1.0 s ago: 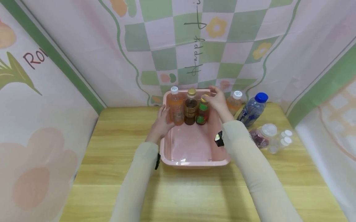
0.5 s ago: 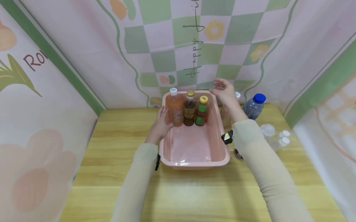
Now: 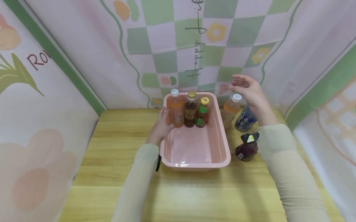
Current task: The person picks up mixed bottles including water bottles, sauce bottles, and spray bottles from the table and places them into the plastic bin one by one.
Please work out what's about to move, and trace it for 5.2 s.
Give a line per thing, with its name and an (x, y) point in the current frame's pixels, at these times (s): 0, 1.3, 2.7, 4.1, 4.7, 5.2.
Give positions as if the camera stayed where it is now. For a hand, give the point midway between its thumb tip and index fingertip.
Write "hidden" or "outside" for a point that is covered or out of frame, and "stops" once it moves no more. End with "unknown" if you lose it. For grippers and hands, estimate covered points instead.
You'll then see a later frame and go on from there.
purple drink bottle with translucent cap: (251, 146) (251, 146) (251, 146) (249, 139) (246, 140) (243, 132)
right hand: (237, 81) (262, 109) (266, 120) (265, 112) (263, 111) (264, 104)

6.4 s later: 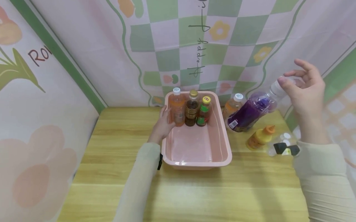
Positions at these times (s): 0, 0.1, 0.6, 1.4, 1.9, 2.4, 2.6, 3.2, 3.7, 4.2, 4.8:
purple drink bottle with translucent cap: (254, 109) (256, 109) (243, 109) (221, 109) (210, 114) (200, 116) (195, 118) (185, 118) (180, 121) stops
right hand: (294, 71) (293, 69) (277, 65) (239, 72) (221, 80) (206, 87) (202, 89) (190, 93) (186, 97) (184, 98) (183, 98)

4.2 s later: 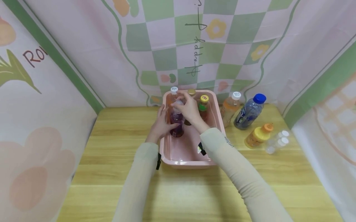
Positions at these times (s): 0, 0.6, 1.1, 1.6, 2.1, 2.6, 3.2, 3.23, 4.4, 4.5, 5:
orange drink bottle with white cap: (230, 109) (230, 109) (230, 109) (230, 109) (230, 109) (230, 109) (230, 109) (230, 109) (240, 99) (241, 98) (242, 92)
right hand: (182, 97) (181, 98) (194, 87) (222, 81) (238, 86) (242, 91) (244, 92) (244, 92) (264, 73) (265, 71) (264, 61)

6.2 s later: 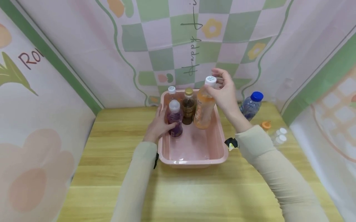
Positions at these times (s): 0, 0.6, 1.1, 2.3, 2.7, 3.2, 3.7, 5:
orange drink bottle with white cap: (205, 105) (195, 115) (191, 117) stops
right hand: (216, 77) (204, 92) (198, 99) (196, 101) (198, 101) (197, 101) (201, 96) (257, 80)

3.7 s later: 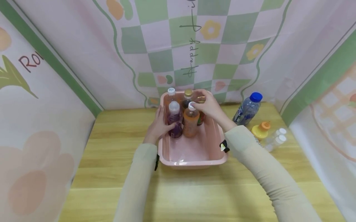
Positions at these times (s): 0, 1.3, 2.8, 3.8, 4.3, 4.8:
blue-capped sports drink bottle: (247, 110) (247, 110) (245, 112) (245, 99) (241, 93) (234, 93)
right hand: (200, 97) (256, 81) (261, 95) (264, 79) (260, 67) (252, 63)

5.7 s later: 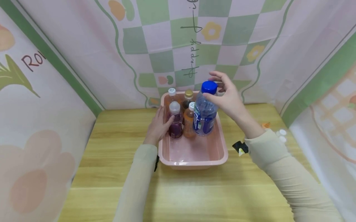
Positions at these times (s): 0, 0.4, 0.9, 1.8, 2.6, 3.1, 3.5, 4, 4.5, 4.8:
blue-capped sports drink bottle: (205, 111) (196, 118) (190, 125) (181, 133) (178, 136) (176, 136) stops
right hand: (214, 83) (203, 94) (194, 105) (187, 116) (182, 121) (181, 121) (180, 122) stops

